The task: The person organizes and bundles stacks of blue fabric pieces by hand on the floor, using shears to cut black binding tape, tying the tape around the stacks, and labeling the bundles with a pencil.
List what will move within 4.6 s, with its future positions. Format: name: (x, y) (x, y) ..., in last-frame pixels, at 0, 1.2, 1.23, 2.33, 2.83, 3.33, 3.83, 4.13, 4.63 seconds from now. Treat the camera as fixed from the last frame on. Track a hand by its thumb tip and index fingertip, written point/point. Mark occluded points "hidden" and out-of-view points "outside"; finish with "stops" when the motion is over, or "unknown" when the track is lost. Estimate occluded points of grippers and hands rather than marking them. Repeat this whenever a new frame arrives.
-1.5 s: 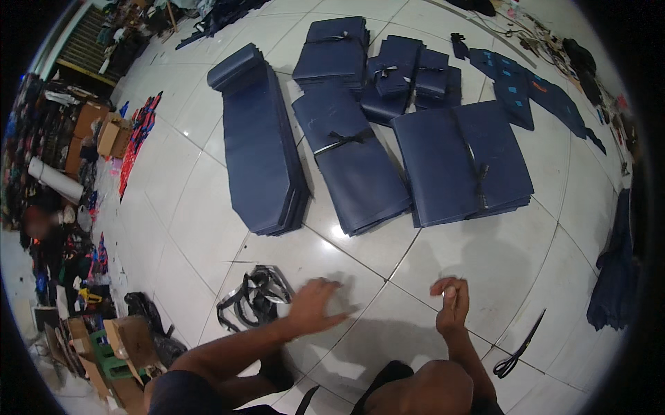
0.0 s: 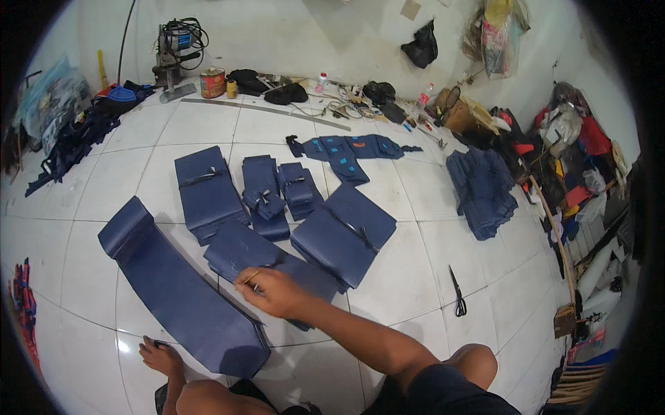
pencil: (249, 278) (180, 293) (181, 293) (180, 284) (202, 282) (217, 290) (215, 286) (216, 287) (222, 280)
right hand: (243, 287)/(242, 282) (176, 301)/(175, 296) (176, 300)/(175, 296) (175, 292)/(175, 288) (197, 294)/(196, 289) (210, 299)/(210, 294) (207, 292)/(207, 288) (208, 294)/(207, 289) (210, 282)/(210, 281)

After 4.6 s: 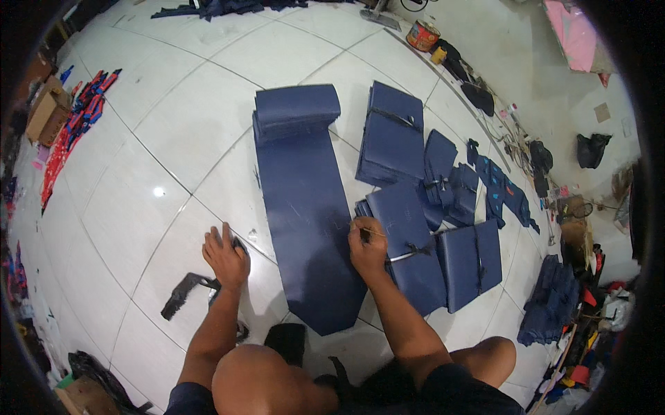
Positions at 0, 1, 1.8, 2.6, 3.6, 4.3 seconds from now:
stack of long blue fabric pieces with tapered ends: (306, 205) (306, 205) (306, 205) (306, 205) (305, 190) (302, 188)
black binding tape strip: (193, 281) (298, 245) (178, 261) (239, 213) (248, 251) (248, 251)
pencil: (370, 231) (339, 224) (250, 311) (325, 261) (340, 127) (334, 126)
left hand: (235, 248)/(224, 225) (245, 232)/(247, 223) (81, 185)/(83, 184) (182, 183)/(186, 189) (262, 88)/(256, 111) (273, 97)/(261, 115)
right hand: (356, 225)/(355, 223) (327, 246)/(327, 239) (273, 302)/(271, 298) (324, 265)/(325, 270) (350, 77)/(335, 112) (332, 77)/(332, 102)

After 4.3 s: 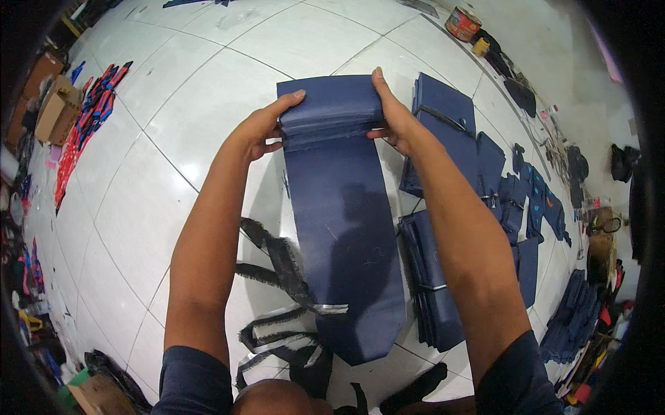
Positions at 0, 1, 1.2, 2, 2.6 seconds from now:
stack of long blue fabric pieces with tapered ends: (339, 199) (343, 201) (352, 206) (383, 313) (469, 280)
pencil: (379, 130) hidden hidden (413, 294) hidden
left hand: (307, 94)/(291, 113) (299, 87)/(300, 96) (303, 84)/(297, 82) (383, 320)/(397, 204) (327, 320)/(334, 305)
right hand: (381, 71)/(374, 99) (372, 92)/(370, 124) (419, 105)/(382, 125) (393, 345)/(386, 276) (487, 312)/(471, 288)

